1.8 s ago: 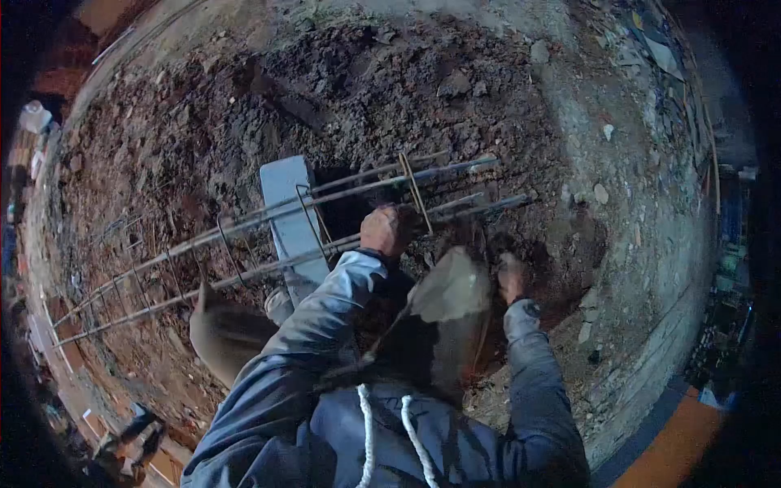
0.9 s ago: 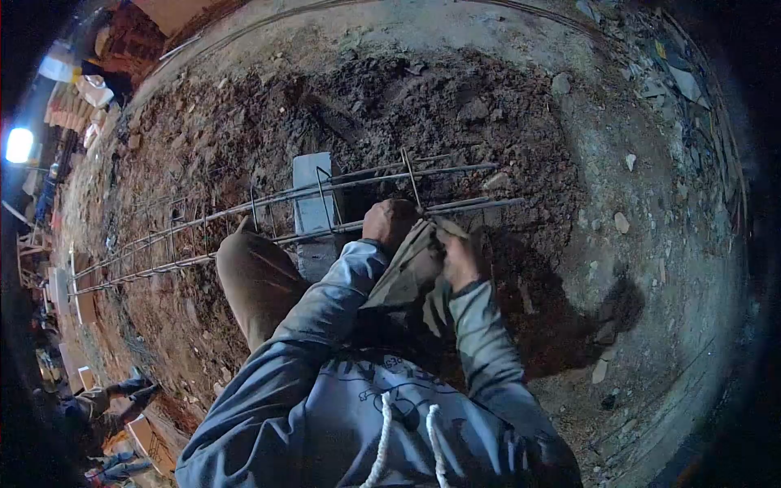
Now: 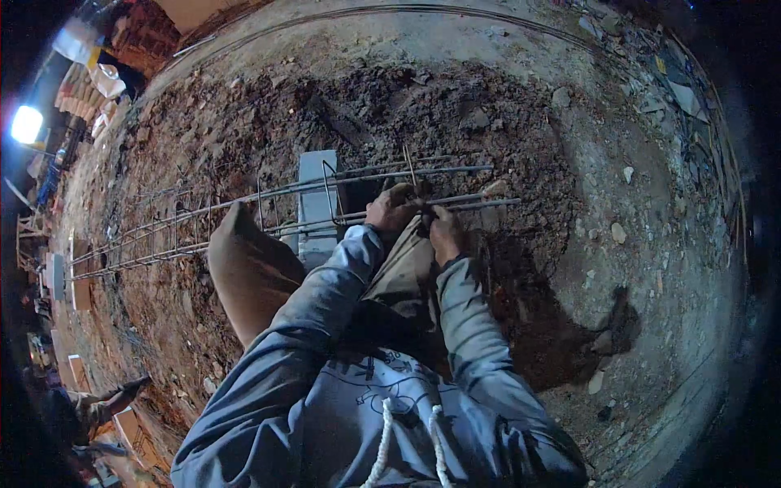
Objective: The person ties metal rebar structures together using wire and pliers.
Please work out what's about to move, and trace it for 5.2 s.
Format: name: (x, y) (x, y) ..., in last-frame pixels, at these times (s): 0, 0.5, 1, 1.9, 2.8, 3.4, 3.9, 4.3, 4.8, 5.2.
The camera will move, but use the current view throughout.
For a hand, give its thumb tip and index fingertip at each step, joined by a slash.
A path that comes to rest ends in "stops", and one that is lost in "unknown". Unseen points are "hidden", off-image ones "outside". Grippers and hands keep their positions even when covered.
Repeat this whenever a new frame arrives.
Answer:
left hand: (416, 205)/(413, 193) (416, 197)/(408, 191) (422, 200)/(417, 192) (419, 210)/(415, 192) (418, 206)/(421, 205) (414, 207)/(420, 203) (415, 207)/(422, 208) (415, 202)/(421, 200) (414, 205)/(415, 199) (410, 221)/(421, 201)
right hand: (430, 215)/(424, 209) (426, 213)/(424, 208) (432, 209)/(430, 208) (432, 215)/(432, 207) (436, 214)/(430, 212) (432, 212)/(432, 218) (428, 215)/(432, 216) (428, 211)/(429, 218) (432, 222)/(427, 224) (417, 232)/(417, 225)

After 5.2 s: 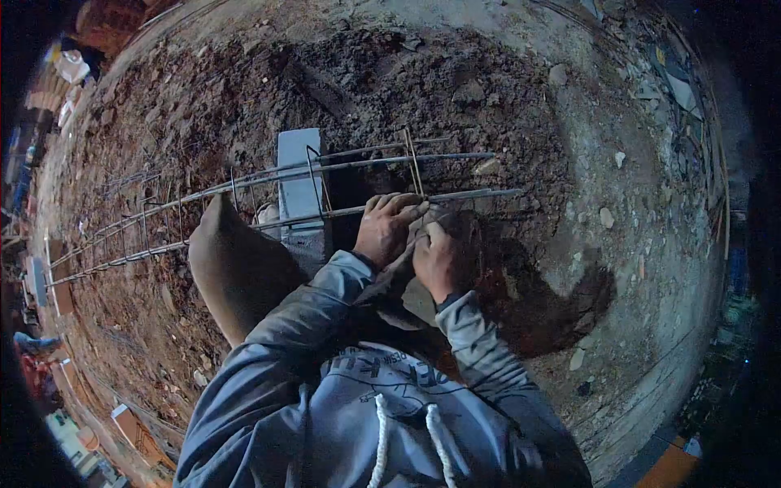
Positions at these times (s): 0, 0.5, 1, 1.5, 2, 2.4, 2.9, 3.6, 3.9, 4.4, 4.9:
metal pliers: hidden hidden hidden (487, 242) (498, 254) (462, 245) (456, 256) (462, 256) (470, 255) (469, 258) (437, 255)
left hand: (413, 223)/(427, 201) (408, 203)/(408, 174) (413, 196)/(405, 198) (424, 203)/(435, 212) (421, 216)/(415, 216) (420, 213)/(421, 221) (422, 217)/(425, 222) (449, 211)/(456, 232) (446, 205)/(467, 217) (452, 212)/(473, 226) (431, 213)/(434, 219)
right hand: (420, 236)/(420, 227) (448, 196)/(453, 197) (516, 246)/(505, 240) (475, 254)/(475, 260) (475, 277)/(476, 262) (459, 278)/(465, 241) (440, 267)/(447, 280) (454, 282)/(467, 273) (461, 293)/(490, 268) (468, 276)/(484, 274) (424, 285)/(422, 297)

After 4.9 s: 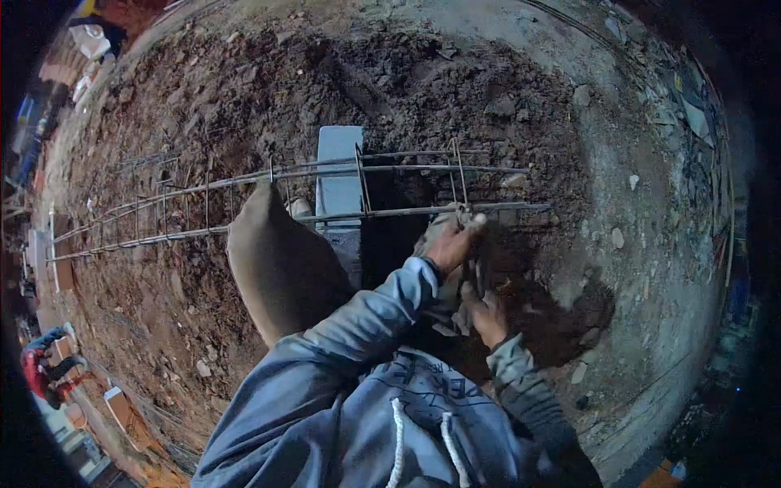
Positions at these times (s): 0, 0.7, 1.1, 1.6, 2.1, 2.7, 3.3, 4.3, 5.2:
metal pliers: (469, 262) (510, 228) (461, 280) (457, 272) stops
short piece of tie wire: hidden hidden hidden hidden (529, 214) (503, 192) (455, 150) stops
left hand: (473, 222)/(472, 228) (471, 217)/(477, 239) (425, 226)/(436, 245) (473, 178)/(473, 194) (432, 158)/(426, 155) (440, 149)/(435, 143) (449, 134)/(454, 127) (447, 154)/(445, 138) (446, 148)/(440, 147)
right hand: (462, 291)/(457, 302) (503, 264)/(508, 247) (475, 312)/(490, 288) (501, 264)/(486, 264) (533, 244)/(520, 231) (503, 220)/(501, 212) (461, 154)/(454, 152) (469, 150)/(468, 150) (463, 146)/(467, 147)

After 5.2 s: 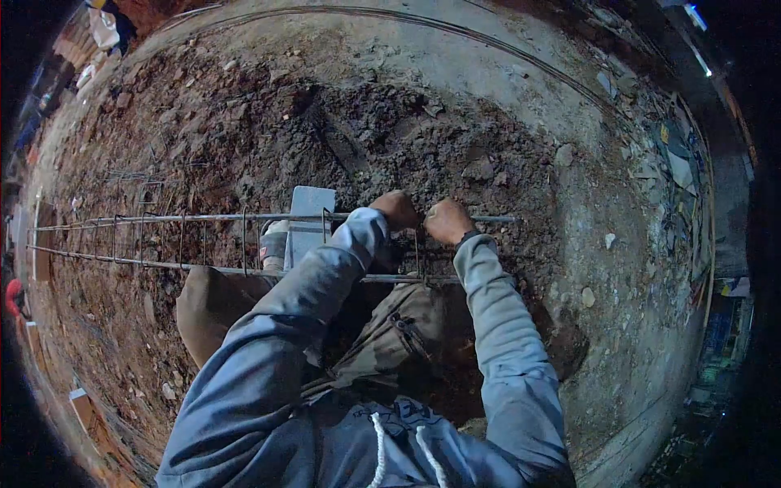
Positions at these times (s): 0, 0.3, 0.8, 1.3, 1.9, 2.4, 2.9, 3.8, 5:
metal pliers: (411, 337) (411, 337) (411, 337) (411, 337) (411, 337) (432, 346) (475, 213) (438, 178) (467, 199)
short piece of tie wire: (420, 222) (425, 219) (420, 201) (420, 205) hidden hidden hidden hidden hidden
left hand: (414, 221)/(409, 218) (417, 222)/(411, 217) (425, 215)/(411, 209) (423, 216)/(415, 205) (423, 216)/(412, 206) (417, 212)/(414, 201) (420, 209)/(405, 208) (418, 217)/(404, 197) (472, 215)/(460, 180)
right hand: (430, 223)/(435, 222) (440, 223)/(441, 218) (423, 183)/(423, 184) (431, 196)/(430, 193) (431, 363)/(436, 331) (451, 371)/(455, 355) (521, 220)/(498, 195) (454, 144)/(444, 138) (484, 216)/(506, 202)

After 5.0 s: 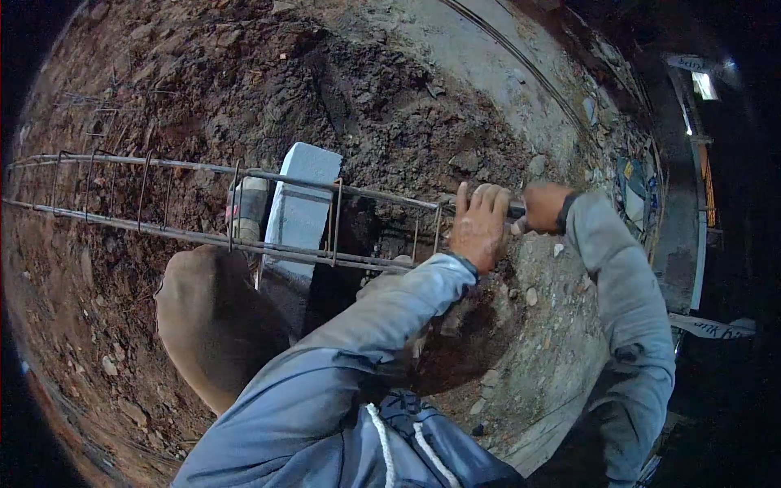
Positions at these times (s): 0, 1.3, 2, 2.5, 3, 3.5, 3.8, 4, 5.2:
metal pliers: (503, 210) (512, 201) (511, 213) (506, 211) (503, 216) (483, 248) (396, 282) (384, 293) (430, 255)
left hand: (503, 225)/(505, 192) (510, 207)/(506, 186) (513, 218)/(509, 191) (499, 230)/(509, 196) (497, 246)/(522, 201) (466, 236)/(459, 203) (405, 258)/(391, 254) (384, 268)/(379, 278) (324, 289)/(315, 272)
right hand: (520, 232)/(539, 223) (529, 189)/(534, 188) (529, 217)/(534, 210) (519, 235)/(535, 225) (515, 244)/(526, 245) (494, 282)/(488, 278) (398, 329)/(393, 317) (389, 334)/(381, 323) (349, 317)/(340, 310)

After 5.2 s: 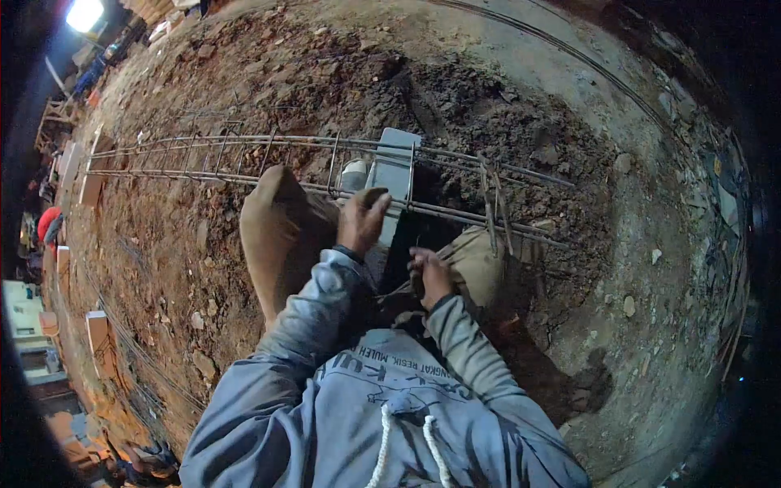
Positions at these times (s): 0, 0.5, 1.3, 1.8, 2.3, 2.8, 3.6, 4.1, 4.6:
metal pliers: (495, 207) (495, 207) (495, 207) (495, 207) (495, 207) (495, 207) (497, 195) (424, 250) (422, 260)
short piece of tie wire: hidden (419, 209) (398, 211) (403, 206) (407, 216) (417, 207) (407, 208) (405, 209) hidden
left hand: (387, 195)/(385, 193) (425, 182)/(416, 178) (387, 210)/(392, 216) (406, 218)/(400, 212) (397, 191)/(406, 200) (404, 200)/(403, 210) (406, 205)/(403, 210) (400, 212)/(395, 220) (409, 214)/(417, 224)
right hand: (416, 247)/(411, 246) (421, 211)/(417, 213) (406, 209)/(405, 216) (406, 207)/(408, 217) (410, 228)/(414, 238) (427, 220)/(431, 227) (489, 216)/(509, 191) (412, 270)/(414, 265) (421, 256)/(406, 276)

